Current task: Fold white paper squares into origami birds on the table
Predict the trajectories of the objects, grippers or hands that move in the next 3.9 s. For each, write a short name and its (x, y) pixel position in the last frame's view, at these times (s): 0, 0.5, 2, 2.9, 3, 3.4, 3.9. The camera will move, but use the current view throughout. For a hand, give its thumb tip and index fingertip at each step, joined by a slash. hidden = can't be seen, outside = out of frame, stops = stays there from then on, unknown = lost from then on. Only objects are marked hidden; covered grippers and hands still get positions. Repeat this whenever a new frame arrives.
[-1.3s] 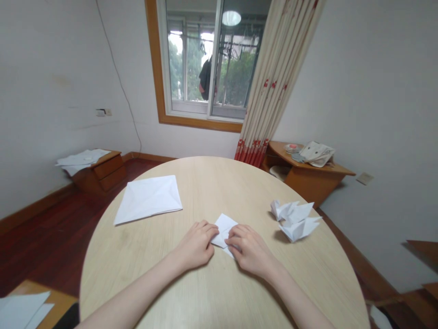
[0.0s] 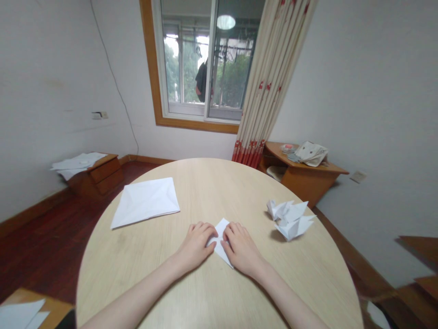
white folded origami paper: (220, 239) (221, 241) (220, 235) (218, 228) (219, 226) stops
left hand: (214, 241)/(218, 239) (213, 241)/(216, 237) (201, 240)/(210, 239) (199, 229)/(207, 212) (196, 226)/(199, 203) (210, 230)/(213, 224) (214, 229)/(213, 228)
right hand: (224, 240)/(223, 241) (224, 239)/(225, 240) (219, 251)/(214, 241) (223, 236)/(216, 234) (225, 234)/(218, 232) (230, 229)/(223, 227) (234, 229)/(227, 229)

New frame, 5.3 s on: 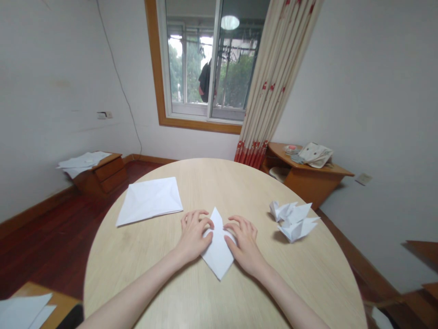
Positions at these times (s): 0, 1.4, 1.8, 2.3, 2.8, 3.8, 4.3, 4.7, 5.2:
left hand: (208, 232)/(213, 229) (213, 277)/(216, 236) (217, 278)/(217, 237) (222, 270)/(220, 221) (221, 267)/(220, 214) (221, 268)/(220, 231) (219, 265)/(218, 237) (219, 266)/(215, 236) (217, 264)/(215, 230)
right hand: (228, 236)/(224, 230) (227, 279)/(221, 239) (224, 272)/(221, 238) (226, 254)/(223, 237) (229, 230)/(234, 223) (233, 232)/(224, 228) (232, 236)/(223, 236) (232, 241)/(217, 237) (232, 242)/(220, 230)

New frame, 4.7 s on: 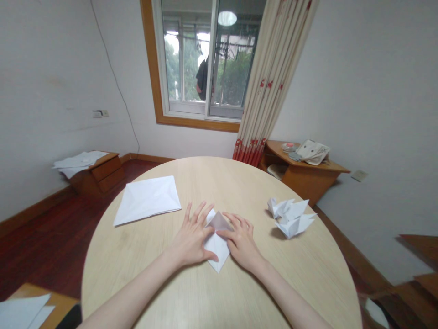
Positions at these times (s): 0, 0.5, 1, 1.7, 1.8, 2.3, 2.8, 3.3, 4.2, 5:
left hand: (217, 263)/(214, 234) (216, 262)/(213, 228) (221, 267)/(218, 233) (215, 247)/(215, 231) (216, 247)/(215, 232) (217, 249)/(211, 232) (219, 249)/(209, 234) (218, 247)/(210, 232) (214, 243)/(216, 233) (212, 238)/(215, 223)
right hand: (231, 239)/(215, 235) (230, 240)/(218, 228) (229, 236)/(222, 231) (232, 241)/(219, 233) (232, 241)/(219, 234) (231, 239)/(223, 233) (229, 240)/(225, 235) (228, 234)/(225, 235) (236, 234)/(226, 233) (233, 238)/(227, 239)

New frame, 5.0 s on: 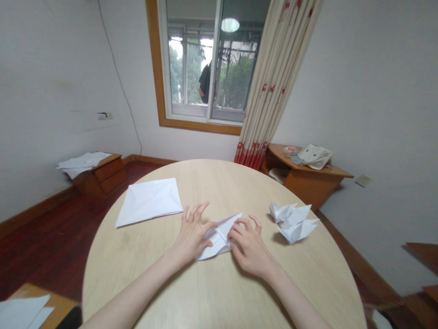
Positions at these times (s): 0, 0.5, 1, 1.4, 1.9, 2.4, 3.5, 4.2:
left hand: (213, 241)/(216, 227) (210, 237)/(211, 235) (221, 252)/(212, 236) (218, 250)/(214, 236) (217, 245)/(217, 229) (213, 236)/(218, 234) (217, 248)/(220, 233) (214, 245)/(216, 230)
right hand: (234, 243)/(229, 243) (228, 239)/(228, 242) (227, 238)/(228, 242) (228, 239)/(226, 235) (229, 238)/(224, 227) (226, 238)/(218, 231) (224, 243)/(220, 226) (226, 244)/(222, 226)

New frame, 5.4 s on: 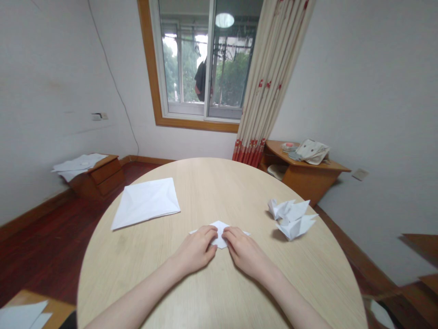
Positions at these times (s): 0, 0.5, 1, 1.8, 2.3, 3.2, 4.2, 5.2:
right hand: (231, 242)/(220, 241) (231, 245)/(223, 241) (228, 242)/(224, 243) (227, 238)/(224, 240) (224, 238)/(224, 239) (234, 238)/(232, 236) (233, 239)/(219, 227) (228, 241)/(217, 239)

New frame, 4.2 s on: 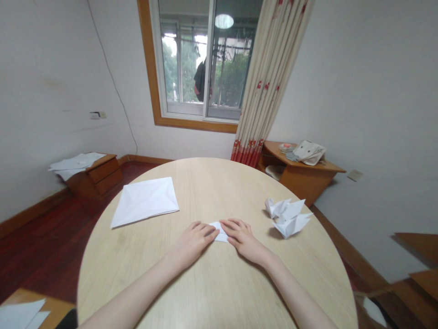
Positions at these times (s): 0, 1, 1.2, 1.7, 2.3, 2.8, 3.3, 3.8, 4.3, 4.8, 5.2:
white folded origami paper: (220, 232) (217, 238) (215, 239) (212, 239) (214, 232) (218, 234) (217, 237) (217, 237) stops
left hand: (208, 237)/(221, 232) (214, 237)/(214, 231) (214, 238)/(212, 230) (212, 241)/(212, 228) (208, 233)/(211, 234) (211, 237)/(218, 236) (209, 238)/(221, 233) (211, 237)/(219, 237) stops
right hand: (230, 237)/(217, 226) (225, 239)/(215, 238) (226, 240)/(216, 244) (229, 243)/(217, 245) (229, 248)/(220, 253) (230, 242)/(222, 245) (225, 246)/(224, 247) (223, 240)/(223, 245) (224, 233)/(225, 236) stops

